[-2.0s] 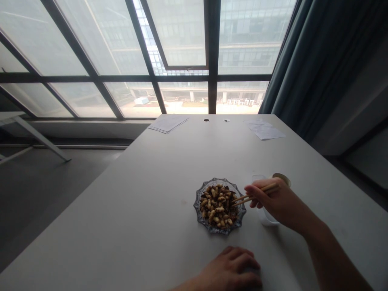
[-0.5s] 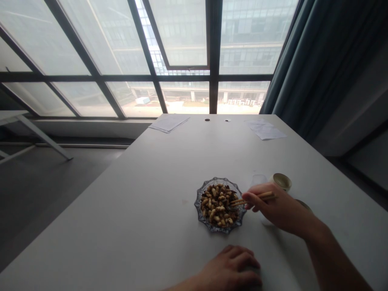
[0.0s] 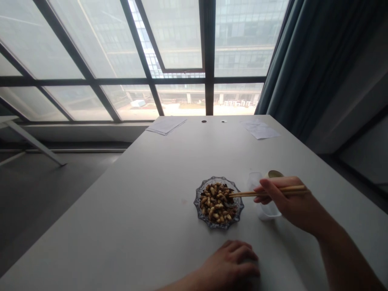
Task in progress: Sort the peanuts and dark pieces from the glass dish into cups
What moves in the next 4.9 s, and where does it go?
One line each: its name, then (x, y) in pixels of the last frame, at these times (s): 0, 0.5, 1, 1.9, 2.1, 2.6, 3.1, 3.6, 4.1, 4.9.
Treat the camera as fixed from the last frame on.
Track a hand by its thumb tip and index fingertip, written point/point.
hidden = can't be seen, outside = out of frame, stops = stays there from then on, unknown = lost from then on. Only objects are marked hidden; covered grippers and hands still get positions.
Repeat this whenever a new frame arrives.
pair of wooden chopsticks: (267, 192) (264, 209) (264, 209) (287, 215) (340, 225) (381, 259) (328, 246) (259, 207) (254, 216) (339, 253)
dark food piece: hidden hidden hidden (233, 195) (265, 189) (294, 203) hidden hidden hidden hidden
peanut: hidden hidden hidden hidden hidden hidden hidden hidden (220, 204) (269, 200)
left hand: (257, 288)/(256, 277) (253, 288)/(257, 277) (253, 289)/(258, 278) (254, 290)/(258, 278) (253, 288)/(258, 279) (243, 280)/(262, 280) (248, 283)/(261, 280) (254, 290)/(258, 279) (252, 289)/(258, 279) (249, 286)/(259, 280)
right hand: (255, 181)/(251, 192) (258, 200)/(253, 214) (257, 196)/(252, 210) (293, 197)/(277, 207) (369, 211)/(330, 217) outside/(368, 249) (346, 237)/(315, 231) (250, 195)/(250, 212) (251, 206)/(245, 215) (345, 240)/(325, 238)

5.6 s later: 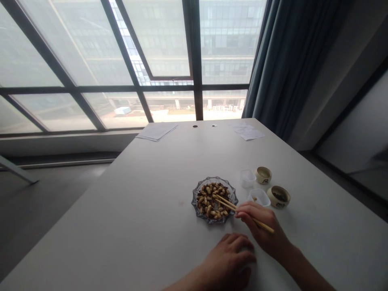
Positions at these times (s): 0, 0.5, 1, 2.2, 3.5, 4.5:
pair of wooden chopsticks: (242, 213) (285, 219) (310, 231) (320, 233) (307, 230) (248, 210)
peanut: (215, 196) (239, 187) hidden hidden hidden hidden
right hand: (240, 212)/(236, 219) (293, 214)/(278, 212) (317, 222)/(298, 220) (333, 228)/(309, 224) (309, 224)/(294, 219) (247, 208)/(239, 209)

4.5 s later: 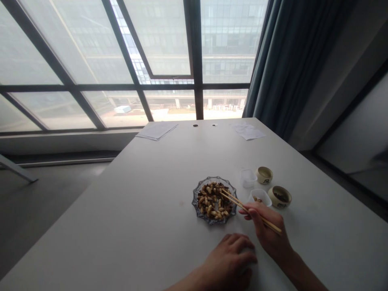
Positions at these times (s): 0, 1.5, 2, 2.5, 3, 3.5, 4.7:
pair of wooden chopsticks: (249, 211) (248, 207) (248, 204) (247, 205) (284, 200) (264, 211) (292, 197)
right hand: (249, 209)/(240, 210) (247, 207)/(239, 207) (248, 202)/(238, 204) (247, 201)/(239, 207) (287, 196)/(273, 197) (260, 207)/(252, 210) (297, 188)/(283, 190)

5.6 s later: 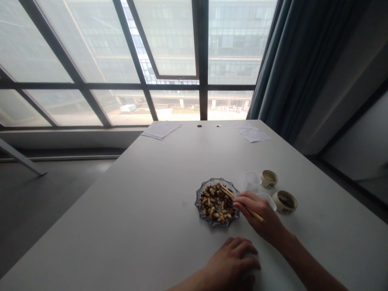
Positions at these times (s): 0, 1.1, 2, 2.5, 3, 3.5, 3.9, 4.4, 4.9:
pair of wooden chopsticks: (242, 203) (306, 199) (267, 217) (330, 253) (266, 222) (261, 215) (327, 248) (318, 237) (255, 197)
peanut: hidden hidden hidden hidden hidden (232, 192) (267, 197) hidden hidden
right hand: (236, 203)/(232, 207) (302, 192)/(294, 195) (266, 212)/(256, 217) (337, 244)/(315, 238) (266, 217)/(256, 225) (261, 212)/(252, 217) (333, 242)/(311, 233) (321, 230)/(303, 225) (247, 188)/(249, 207)

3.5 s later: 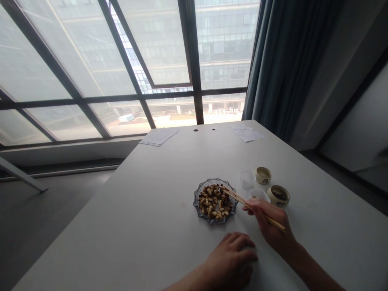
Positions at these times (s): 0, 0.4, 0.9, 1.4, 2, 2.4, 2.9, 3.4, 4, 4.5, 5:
pair of wooden chopsticks: (252, 208) (311, 231) (301, 222) (245, 191) (242, 195) (241, 196) (238, 195) (286, 174) (310, 162) (288, 164) (246, 185)
peanut: (225, 189) (258, 191) hidden hidden hidden hidden hidden hidden hidden hidden hidden
right hand: (252, 205)/(244, 210) (316, 225)/(299, 220) (303, 215)/(289, 213) (236, 184)/(241, 201) (232, 188)/(241, 205) (231, 191)/(238, 206) (230, 190)/(238, 206) (276, 163)/(272, 173) (300, 149)/(296, 160) (278, 155)/(275, 166) (237, 181)/(243, 195)

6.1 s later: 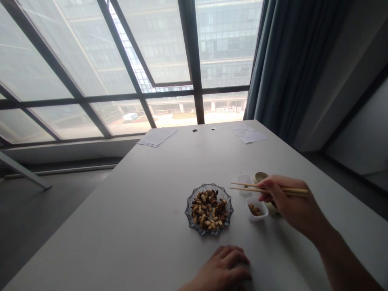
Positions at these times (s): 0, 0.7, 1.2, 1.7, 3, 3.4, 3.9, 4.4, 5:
pair of wooden chopsticks: (269, 189) (260, 202) (295, 201) (243, 205) (275, 186) (244, 203) (243, 200) (241, 203) (238, 204)
right hand: (260, 177)/(260, 196) (249, 193)/(257, 215) (277, 188)/(280, 207) (232, 197)/(242, 217) (264, 175)/(262, 190) (233, 193)/(242, 214) (234, 190)/(240, 209) (231, 197)/(239, 213) (229, 195)/(237, 214)

